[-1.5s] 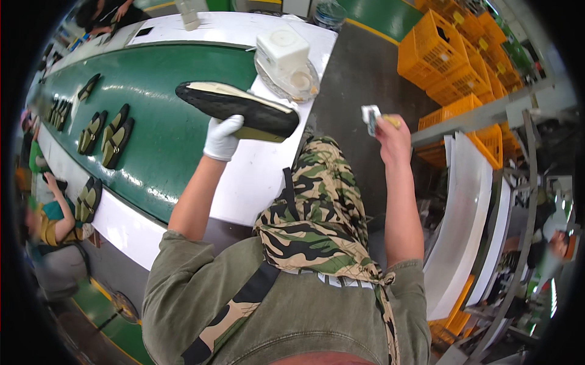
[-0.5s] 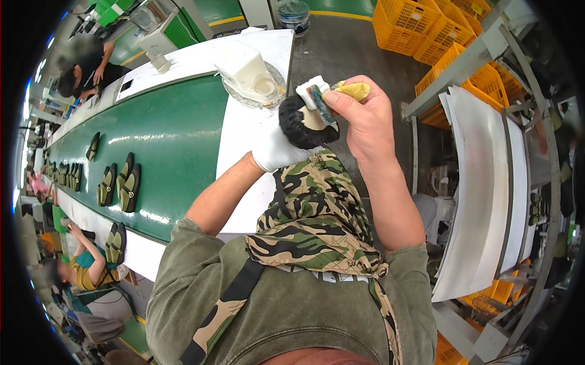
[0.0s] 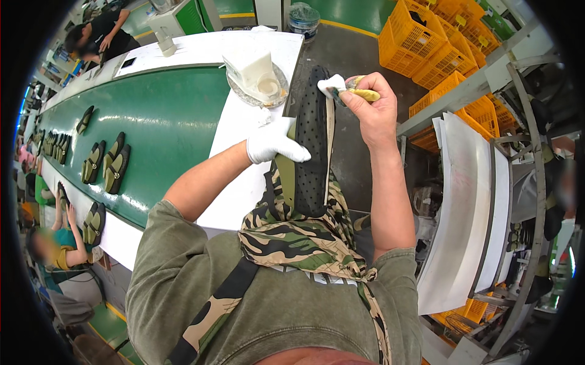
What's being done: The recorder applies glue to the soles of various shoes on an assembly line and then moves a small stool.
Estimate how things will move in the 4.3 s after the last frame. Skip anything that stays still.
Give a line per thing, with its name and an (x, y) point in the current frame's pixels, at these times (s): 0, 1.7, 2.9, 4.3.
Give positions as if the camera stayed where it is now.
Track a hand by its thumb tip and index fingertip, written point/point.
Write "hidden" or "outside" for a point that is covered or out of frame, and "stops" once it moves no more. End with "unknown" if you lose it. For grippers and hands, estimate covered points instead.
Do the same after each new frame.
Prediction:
yellow-handled glue brush: (346, 90) (393, 184) (409, 183) (293, 84)
olive and black shoe: (309, 146) (575, 203) (537, 320) hidden
right hand: (343, 92)/(358, 93) (396, 184)/(398, 186) (411, 184)/(413, 186) (292, 86)/(297, 84)

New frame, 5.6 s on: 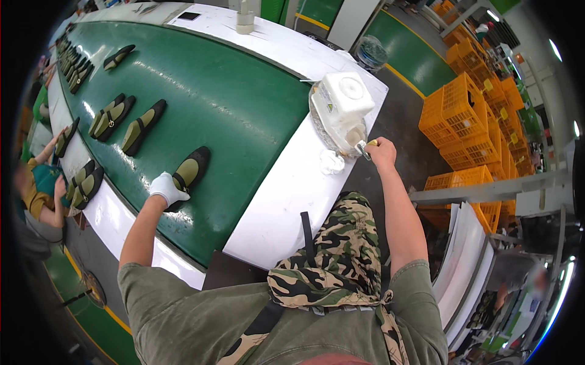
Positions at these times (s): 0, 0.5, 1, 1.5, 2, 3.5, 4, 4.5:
yellow-handled glue brush: (367, 147) (387, 167) (408, 190) (436, 211) (473, 206) (425, 265) (414, 259) (416, 255)
olive and black shoe: (186, 177) (207, 164) (339, 170) (396, 210) (412, 226) (483, 262) (483, 262) (477, 254)
left hand: (185, 197)/(168, 183) (201, 166)/(204, 161) (347, 201)/(353, 164) (399, 224)/(414, 196) (402, 248)/(411, 219) (501, 260)/(495, 257) (495, 268)/(491, 260) (483, 253)/(486, 248)
right hand: (367, 148)/(372, 146) (390, 167)/(392, 167) (409, 187)/(414, 188) (439, 208)/(440, 208) (475, 206)/(478, 208) (425, 265)/(427, 267) (413, 260)/(415, 261) (415, 256)/(416, 257)

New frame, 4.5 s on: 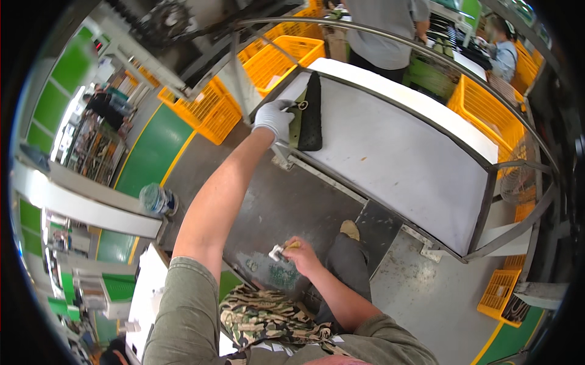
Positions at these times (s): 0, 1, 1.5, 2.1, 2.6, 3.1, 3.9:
yellow-handled glue brush: (282, 250) (233, 223) (207, 252) (146, 317) (138, 265) (99, 211) (143, 163)
olive and black shoe: hidden outside outside (170, 342) (170, 289) (152, 237) (161, 162)
left hand: (294, 115)/(290, 105) outside outside (182, 344)/(165, 336) (170, 284)/(153, 269) (158, 251)/(153, 235) (144, 162)/(162, 151)
right hand: (283, 252)/(287, 247) (231, 215)/(230, 213) (209, 242)/(210, 242) (156, 301)/(156, 297) (158, 255)/(160, 253) (117, 200)/(119, 194) (164, 170)/(168, 161)

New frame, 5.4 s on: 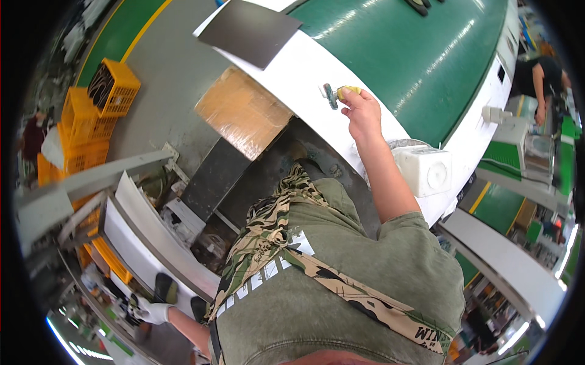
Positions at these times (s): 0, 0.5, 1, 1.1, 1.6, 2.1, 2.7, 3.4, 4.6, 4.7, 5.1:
yellow-handled glue brush: (336, 95) (449, 164) (440, 184) (440, 177) stops
blue stool with wooden seat: hidden hidden outside outside outside outside outside outside (361, 305) (360, 303) (358, 309)
left hand: (138, 300)/(135, 305) (198, 141)/(191, 119) (237, 117)/(236, 98) (223, 112)/(222, 93) (158, 58)/(161, 60) (214, 4)/(217, 8) (234, 0)/(234, 1) (123, 21)/(126, 7) (350, 282)/(352, 287) (355, 284)/(358, 287) (353, 287)/(362, 282)
right hand: (344, 89)/(345, 87) (454, 168)/(453, 168) (447, 188)/(448, 190) (449, 184)/(454, 188) (311, 56)/(323, 47) outside outside outside (312, 325)/(334, 314) (312, 316)/(330, 307) (320, 325)/(326, 318)

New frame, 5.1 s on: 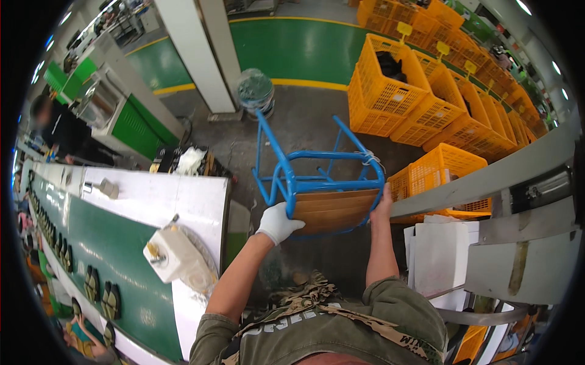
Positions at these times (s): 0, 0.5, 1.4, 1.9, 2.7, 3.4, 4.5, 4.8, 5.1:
blue stool with wooden seat: (324, 192) (290, 111) (321, 12) (369, 2) (442, 16) (487, 49) (523, 85) (527, 87) (532, 94)
left hand: (304, 224)/(294, 213) (271, 155)/(265, 145) (299, 29)/(298, 28) (348, 8)/(345, 9) (417, 24)/(416, 26) (466, 47)/(464, 48) (521, 83)/(521, 83) (524, 87)/(524, 87) (530, 94)/(530, 95)
right hand: (389, 182)/(378, 180) (323, 102)/(327, 105) (334, 3)/(337, 5) outside/(379, 2) (444, 24)/(445, 26) (490, 59)/(490, 60) (519, 96)/(518, 97) (528, 97)/(528, 99) (535, 104)/(534, 103)

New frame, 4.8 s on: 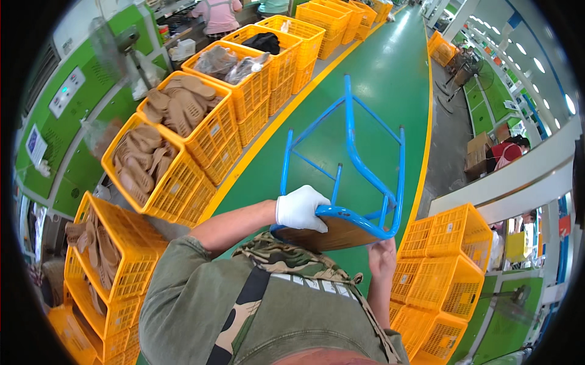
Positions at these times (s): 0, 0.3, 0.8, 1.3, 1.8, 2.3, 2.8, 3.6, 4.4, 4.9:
blue stool with wooden seat: (340, 205) (386, 107) (392, 47) (391, 28) outside outside outside (302, 2) (294, 17) (296, 15)
left hand: (324, 232)/(321, 219) (372, 124)/(372, 119) (381, 55)/(378, 53) (387, 22)/(388, 16) (336, 19)/(331, 18) (318, 11)/(313, 11) (305, 12)/(301, 12) (291, 10)/(290, 10) (306, 11)/(306, 11) (305, 11)/(306, 11)
right hand: (384, 252)/(384, 232) (422, 150)/(413, 140) (410, 67)/(406, 67) (409, 36)/(406, 36) (383, 2)/(380, 0) outside outside outside (304, 14)/(303, 16) (297, 19)/(301, 21)

